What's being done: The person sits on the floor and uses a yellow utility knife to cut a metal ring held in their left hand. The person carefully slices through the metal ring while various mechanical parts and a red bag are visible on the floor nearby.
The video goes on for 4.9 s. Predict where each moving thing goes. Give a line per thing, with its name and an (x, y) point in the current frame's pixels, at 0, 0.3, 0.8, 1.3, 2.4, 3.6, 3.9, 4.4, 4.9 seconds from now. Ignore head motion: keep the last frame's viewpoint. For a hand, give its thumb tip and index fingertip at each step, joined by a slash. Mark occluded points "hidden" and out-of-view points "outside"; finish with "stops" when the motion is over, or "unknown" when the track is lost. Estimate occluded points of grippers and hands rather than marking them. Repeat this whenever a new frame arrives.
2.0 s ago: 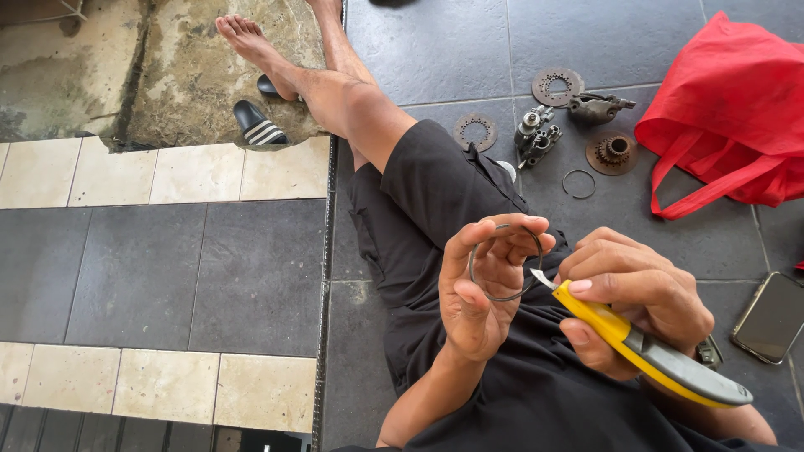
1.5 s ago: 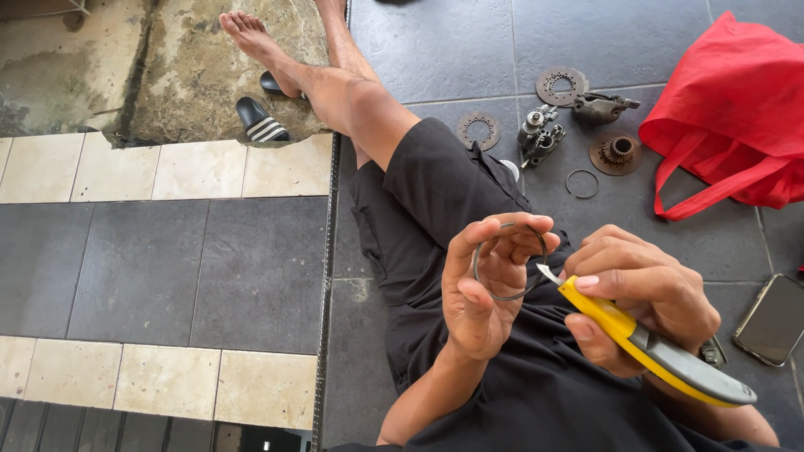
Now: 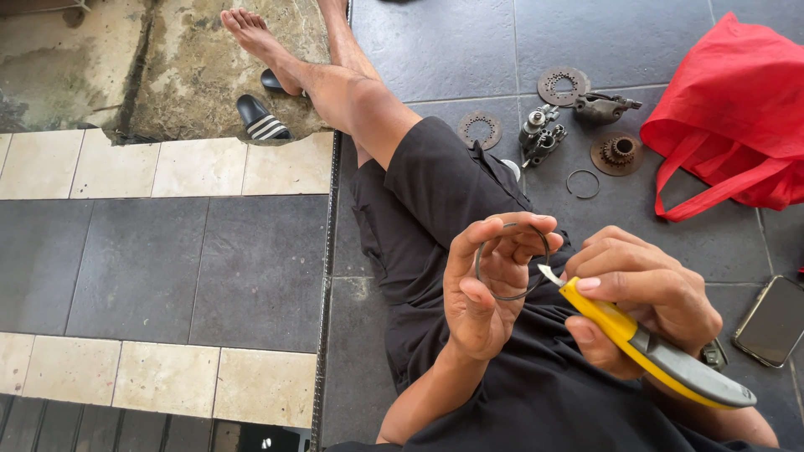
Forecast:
yellow and grey utility knife: (648, 347) (646, 349) (647, 347) (644, 347) (650, 344) (639, 336) (639, 336) (645, 328) (679, 306)
thin metal ring: (511, 261) (511, 261) (511, 262) (509, 261) (509, 261) (497, 255) (500, 256) (478, 240) (481, 246)
left hand: (470, 289)/(500, 227) (468, 288)/(499, 226) (468, 290)/(499, 227) (465, 288)/(497, 225) (466, 289)/(497, 228) (458, 284)/(477, 226) (459, 285)/(479, 225) (421, 256)/(448, 209) (484, 290)/(442, 194)
right hand: (571, 315)/(590, 286) (569, 321)/(585, 291) (570, 318)/(586, 288) (567, 318)/(584, 288) (573, 310)/(591, 283) (563, 300)/(577, 279) (560, 302)/(573, 281) (571, 299)/(595, 269) (604, 274)/(626, 251)

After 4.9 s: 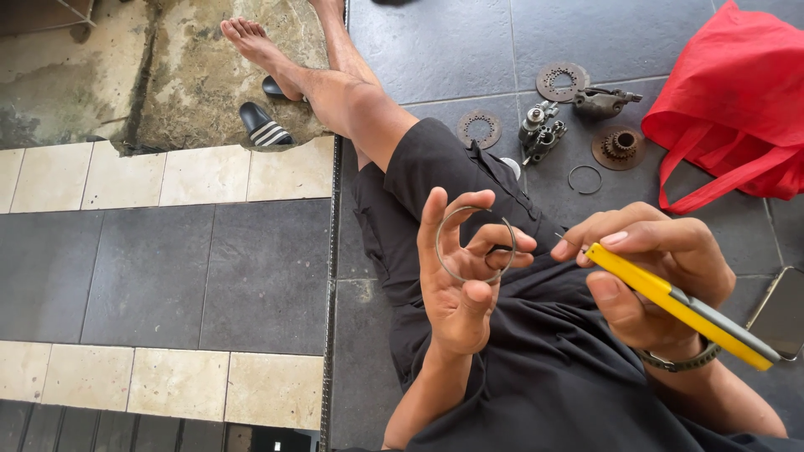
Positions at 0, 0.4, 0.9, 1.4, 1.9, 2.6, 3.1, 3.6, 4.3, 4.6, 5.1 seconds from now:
yellow and grey utility knife: (672, 299) (652, 291) (648, 298) (642, 308) (642, 318) (656, 309) (645, 322) (646, 321) (651, 328) stops
thin metal ring: (475, 245) (482, 245) (486, 246) (489, 249) (488, 251) (491, 261) (507, 271) stops
left hand: (478, 289)/(436, 195) (481, 289)/(457, 201) (474, 291)/(459, 205) (481, 298)/(466, 208) (480, 300)/(470, 211) (501, 317)/(469, 235) (521, 320)/(499, 258) (522, 322)/(502, 267) stops
right hand: (598, 270)/(618, 246) (580, 275)/(583, 248) (556, 272)/(570, 251) (551, 275)/(565, 259) (550, 284)/(562, 270) (566, 289)/(583, 266) (550, 291)/(562, 272) (549, 290)/(566, 270) (550, 302)/(565, 284) stops

